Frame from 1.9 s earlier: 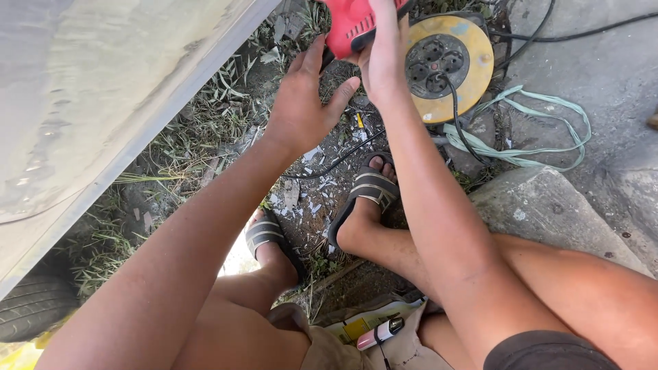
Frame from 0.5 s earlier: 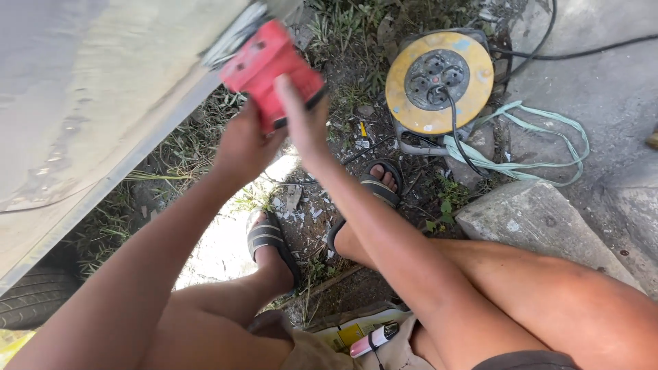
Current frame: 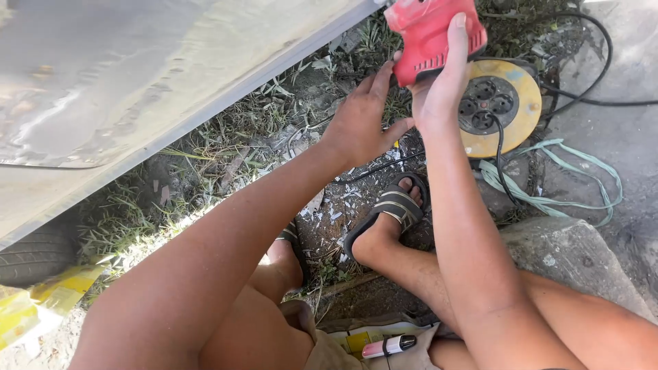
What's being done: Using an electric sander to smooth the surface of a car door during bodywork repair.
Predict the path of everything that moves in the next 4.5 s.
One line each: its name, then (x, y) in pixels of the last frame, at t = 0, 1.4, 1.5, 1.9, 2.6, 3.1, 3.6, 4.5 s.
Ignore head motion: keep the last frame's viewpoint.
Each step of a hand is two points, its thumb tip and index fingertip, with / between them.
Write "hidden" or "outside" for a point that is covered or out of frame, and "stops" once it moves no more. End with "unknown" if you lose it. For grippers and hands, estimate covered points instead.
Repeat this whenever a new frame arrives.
red and black electric sander: (434, 31) outside outside outside outside outside outside outside
left hand: (406, 123)/(386, 59) (486, 81)/(479, 16) (520, 57)/outside (330, 141)/(341, 91) (212, 199)/(183, 136) (100, 345)/outside unknown
right hand: (462, 24)/(432, 18) outside outside (249, 134)/outside unknown

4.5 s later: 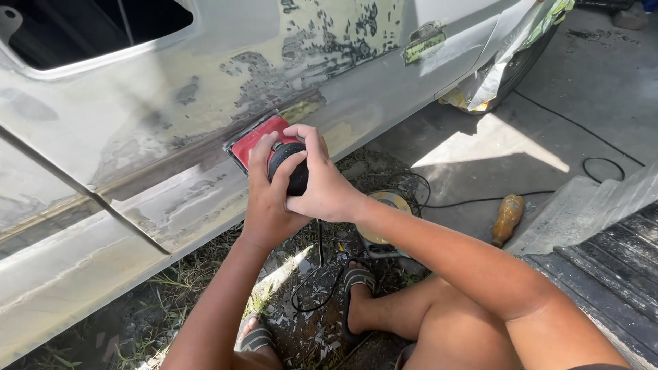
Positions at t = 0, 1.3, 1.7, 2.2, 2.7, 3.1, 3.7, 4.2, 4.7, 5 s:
red and black electric sander: (269, 153) (407, 49) (416, 50) (453, 58) (416, 67) (364, 77) (429, 57) (415, 44) (393, 59) (391, 69)
left hand: (321, 191)/(301, 152) (428, 80)/(434, 61) (439, 80)/(442, 55) (481, 77)/(490, 56) (445, 82)/(456, 65) (400, 108)/(394, 76) (460, 78)/(454, 49) (416, 56)/(413, 63) (422, 56)/(422, 58) (404, 50)/(403, 53)

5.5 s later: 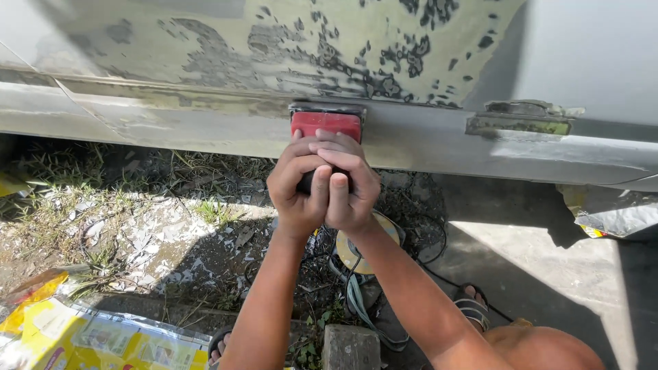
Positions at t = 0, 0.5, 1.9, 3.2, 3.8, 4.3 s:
red and black electric sander: (326, 144) (454, 140) (451, 137) (451, 133) (324, 128) (436, 134)
left hand: (331, 164)/(336, 165) (498, 161)/(489, 154) (497, 159)/(482, 154) (493, 152)/(490, 141) (334, 164)/(325, 155) (467, 158)/(464, 152)
right hand: (374, 175)/(358, 152) (530, 182)/(511, 159) (528, 187)/(491, 164) (504, 177)/(489, 163) (322, 170)/(318, 154) (480, 186)/(463, 169)

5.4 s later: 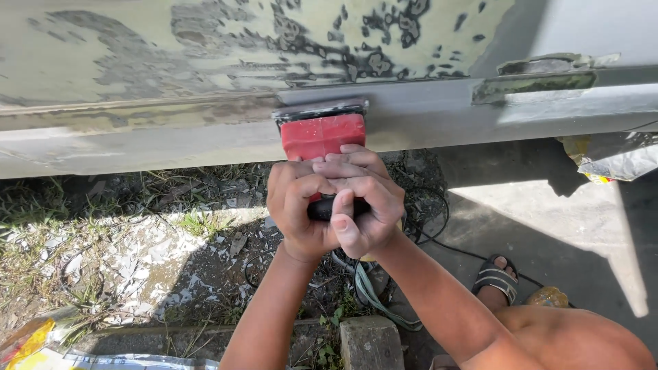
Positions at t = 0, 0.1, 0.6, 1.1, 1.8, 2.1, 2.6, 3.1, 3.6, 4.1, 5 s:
red and black electric sander: (324, 151) (363, 146) (516, 119) (346, 146) (370, 153) (466, 134) (316, 150) (317, 158) (439, 132) (317, 165) (252, 165)
left hand: (351, 197)/(333, 187) (400, 194)/(378, 182) (598, 156)/(574, 144) (375, 197)/(362, 186) (401, 198)/(387, 187) (533, 182)/(515, 166) (336, 203)/(329, 193) (332, 203)/(327, 197) (484, 180)/(472, 175) (332, 200)/(328, 199) (256, 201)/(256, 201)
right hand: (338, 207)/(326, 188) (388, 204)/(370, 184) (607, 186)/(558, 158) (372, 216)/(352, 183) (400, 215)/(381, 184) (544, 209)/(504, 168) (333, 204)/(324, 183) (330, 204)/(323, 189) (515, 199)/(481, 165) (334, 196)/(334, 191) (263, 188)/(259, 195)

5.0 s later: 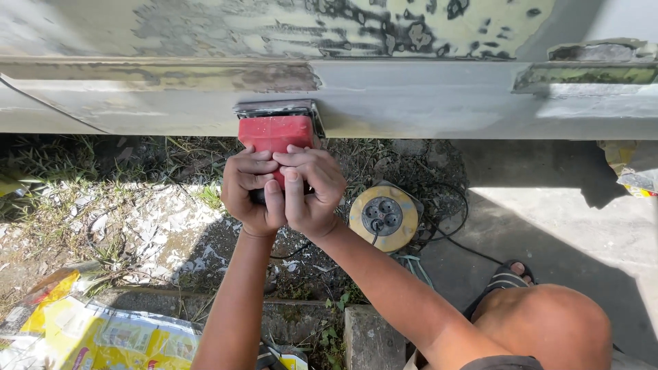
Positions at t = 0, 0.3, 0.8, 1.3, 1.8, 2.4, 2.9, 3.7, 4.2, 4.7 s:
red and black electric sander: (277, 144) (383, 141) (359, 144) (280, 144) (508, 125) (342, 121) (457, 133) (524, 127) (463, 136) (585, 129)
left hand: (278, 181)/(277, 180) (395, 182)/(386, 181) (369, 181)/(364, 182) (270, 188)/(268, 185) (562, 178)/(551, 171) (347, 189)/(339, 180) (500, 194)/(487, 191) (573, 201)/(571, 181) (496, 204)/(493, 191) outside
right hand: (287, 169)/(281, 174) (397, 179)/(413, 166) (368, 177)/(368, 177) (278, 187)/(276, 181) (565, 178)/(570, 166) (362, 164)/(361, 182) (488, 185)/(484, 180) (593, 164)/(551, 180) (502, 182)/(475, 185) outside/(627, 209)

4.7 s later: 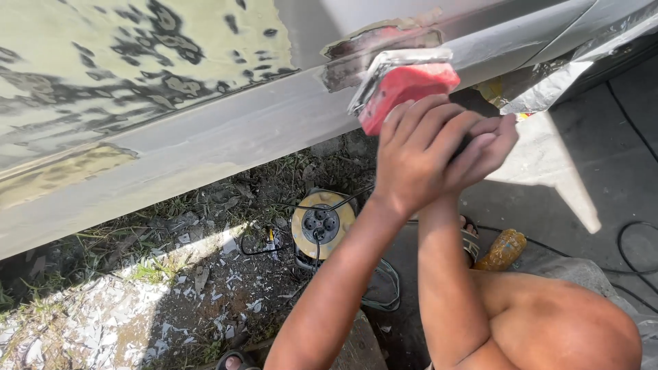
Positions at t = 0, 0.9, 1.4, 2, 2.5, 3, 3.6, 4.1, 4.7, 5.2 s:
red and black electric sander: (408, 95) (322, 154) (366, 125) (400, 111) (345, 146) (401, 115) (371, 132) (358, 136) (368, 130) (368, 130)
left hand: (482, 132)/(474, 114) (364, 181)/(363, 179) (423, 148)/(419, 150) (465, 134)/(455, 140) (403, 169)/(398, 172) (467, 144)/(456, 145) (439, 158)/(431, 155) (414, 156)/(410, 159) (424, 154)/(419, 154) (428, 151)/(421, 152)
right hand: (506, 120)/(480, 146) (352, 169)/(348, 182) (419, 149)/(400, 143) (411, 157)/(400, 160) (386, 173)/(384, 177) (393, 157)/(384, 156) (400, 150)/(391, 151) (388, 156)/(385, 162) (391, 160)/(396, 168) (399, 161)/(401, 169)

